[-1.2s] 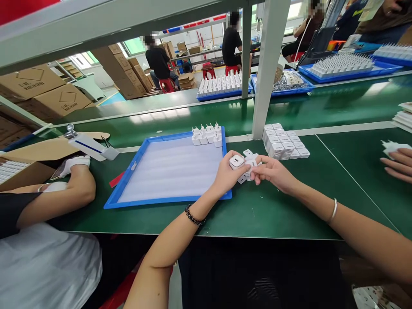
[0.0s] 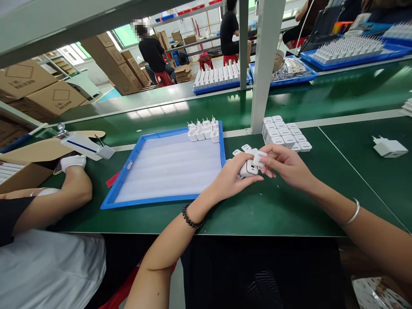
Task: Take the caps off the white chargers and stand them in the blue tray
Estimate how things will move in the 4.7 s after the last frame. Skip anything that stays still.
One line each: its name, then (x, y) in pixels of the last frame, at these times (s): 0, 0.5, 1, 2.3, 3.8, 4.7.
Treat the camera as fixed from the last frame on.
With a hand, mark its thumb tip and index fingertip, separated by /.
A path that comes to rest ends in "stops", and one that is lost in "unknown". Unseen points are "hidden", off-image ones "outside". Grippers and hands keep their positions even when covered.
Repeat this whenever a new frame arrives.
white charger: (249, 168) (252, 168) (254, 171) (256, 173) (255, 172) (257, 175)
white printed charger cap: (259, 159) (258, 165) (261, 168) (262, 172) (261, 170) (263, 173)
left hand: (265, 179)/(257, 164) (260, 178)/(260, 163) (263, 182)/(263, 162) (265, 186)/(265, 162) (265, 184)/(261, 162) (267, 188)/(264, 166)
right hand: (259, 158)/(258, 158) (259, 164)/(254, 157) (262, 169)/(265, 164) (262, 171)/(267, 169) (260, 174)/(267, 161) (260, 179)/(268, 164)

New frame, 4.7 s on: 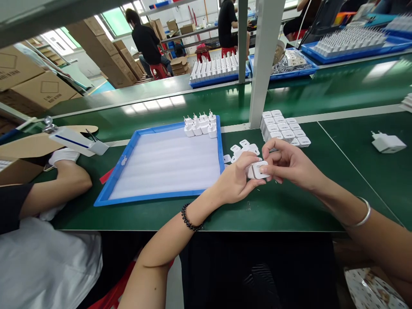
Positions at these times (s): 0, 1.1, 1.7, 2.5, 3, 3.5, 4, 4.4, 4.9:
white charger: (255, 171) (256, 170) (253, 171) (236, 183) (245, 174) (247, 172) (244, 170) (238, 174) (205, 138)
white printed charger cap: (261, 169) (261, 170) (254, 170) (239, 180) (248, 172) (251, 170) (248, 168) (241, 172) (206, 133)
left hand: (265, 184)/(262, 162) (268, 186)/(262, 160) (261, 182)/(260, 164) (253, 178)/(249, 187) (258, 180)/(257, 169) (257, 182)/(257, 167) (251, 175)/(254, 164) (251, 173)/(251, 170) (209, 140)/(205, 135)
right hand: (258, 175)/(266, 160) (258, 170)/(266, 163) (263, 155)/(266, 160) (265, 143)/(269, 153) (264, 145)/(267, 154) (260, 150)/(262, 157) (258, 151)/(262, 159) (257, 153)/(261, 161) (259, 147)/(263, 153)

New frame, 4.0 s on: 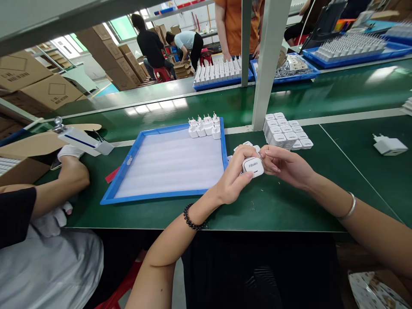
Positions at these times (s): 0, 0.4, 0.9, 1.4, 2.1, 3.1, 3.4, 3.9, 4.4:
white charger: (252, 167) (246, 171) (211, 138) (206, 128) hidden (209, 134) stops
white printed charger cap: (254, 167) (247, 170) (211, 133) hidden hidden hidden hidden hidden hidden
white charger: (390, 146) (390, 146) (390, 146) (390, 146) (390, 146) (250, 159) (252, 159) (249, 162) (247, 159)
white printed charger cap: hidden hidden hidden hidden hidden hidden hidden (263, 166) (266, 156)
left hand: (257, 173)/(259, 163) (257, 171)/(257, 169) (215, 140)/(211, 135) (201, 138)/(206, 129) (207, 136)/(204, 122) (254, 166)/(251, 157) (259, 169)/(257, 154) (260, 171)/(255, 156) (256, 166)/(251, 153)
right hand: (262, 151)/(266, 159) (261, 153)/(265, 160) (264, 147)/(267, 153) (276, 133)/(281, 140) (344, 114)/(353, 108) (255, 152)/(258, 154) (257, 162)/(262, 160) (258, 169)/(265, 164) (266, 154)/(271, 156)

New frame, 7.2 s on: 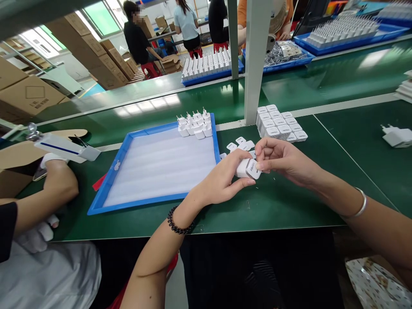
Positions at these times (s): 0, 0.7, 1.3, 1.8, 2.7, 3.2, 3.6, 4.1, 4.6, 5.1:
white charger: (247, 169) (248, 169) (245, 172) (238, 178) (228, 176) (205, 147) (196, 138) (189, 132) (188, 134) (188, 136)
white printed charger cap: (254, 169) (254, 170) (248, 171) (241, 178) (228, 170) (205, 138) hidden hidden hidden hidden
white charger: (398, 137) (398, 137) (398, 137) (398, 137) (398, 137) (398, 137) (398, 137) (398, 137) (406, 124) (298, 109)
left hand: (258, 182)/(255, 163) (258, 181)/(258, 165) (258, 188)/(252, 169) (249, 193)/(248, 180) (241, 175)/(239, 180) (206, 139)/(210, 143) unknown
right hand: (254, 168)/(258, 158) (253, 170)/(258, 160) (258, 157)/(254, 153) (258, 143)/(256, 145) (263, 140)/(263, 142) (266, 132)/(270, 135) (307, 99)/(312, 106) (316, 97)/(324, 99) (359, 111)/(377, 109) (287, 121)/(303, 84)

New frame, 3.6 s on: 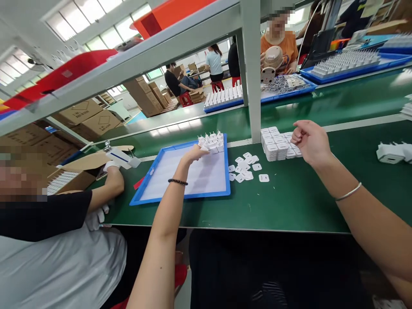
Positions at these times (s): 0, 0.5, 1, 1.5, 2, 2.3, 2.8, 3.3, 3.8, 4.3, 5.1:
white charger: (389, 154) (389, 154) (394, 141) (282, 131) (240, 166) (239, 166) (238, 163) (242, 168) (243, 169) (244, 169) (244, 172)
white printed charger cap: (263, 178) (263, 178) (263, 178) (263, 178) (262, 176) (265, 178) (261, 166) (246, 166) (248, 168) (248, 169) (248, 172)
right hand: (292, 123)/(298, 128) (305, 121)/(310, 122) (357, 130)/(375, 129) (282, 139)/(292, 112) (260, 179)/(258, 171) (266, 181)/(266, 176) (258, 167)/(265, 171) (246, 167)/(249, 162) (245, 168)/(249, 164) (245, 168)/(252, 162) (244, 170)/(256, 164)

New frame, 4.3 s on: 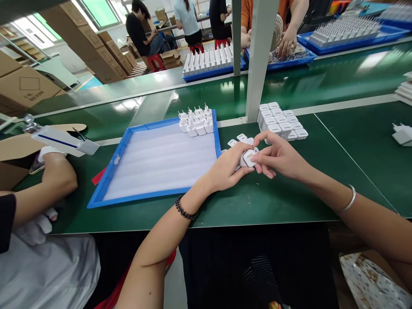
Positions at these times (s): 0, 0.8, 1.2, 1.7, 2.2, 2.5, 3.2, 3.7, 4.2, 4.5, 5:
white charger: (247, 159) (248, 162) (247, 163) (247, 161) (244, 161) (243, 162) (233, 161) (205, 134) (179, 136) (180, 133) (183, 124)
white printed charger cap: (251, 157) (252, 161) (251, 162) (250, 160) (248, 159) (246, 160) (234, 158) (203, 127) hidden hidden hidden
left hand: (256, 170)/(256, 152) (256, 173)/(256, 157) (257, 174)/(256, 159) (256, 172)/(257, 158) (257, 173)/(256, 157) (255, 172)/(253, 160) (247, 160)/(242, 163) (206, 133)/(207, 129) (181, 123)/(180, 126) (186, 121)/(180, 118) (189, 126)/(180, 111)
right hand: (250, 158)/(255, 149) (248, 160)/(260, 151) (248, 163)/(260, 153) (246, 161)/(260, 153) (246, 159)/(258, 155) (259, 141)/(255, 152) (254, 141)/(250, 154) (252, 140)/(248, 152) (244, 150)/(246, 156) (243, 158)/(243, 158) (383, 94)/(396, 83)

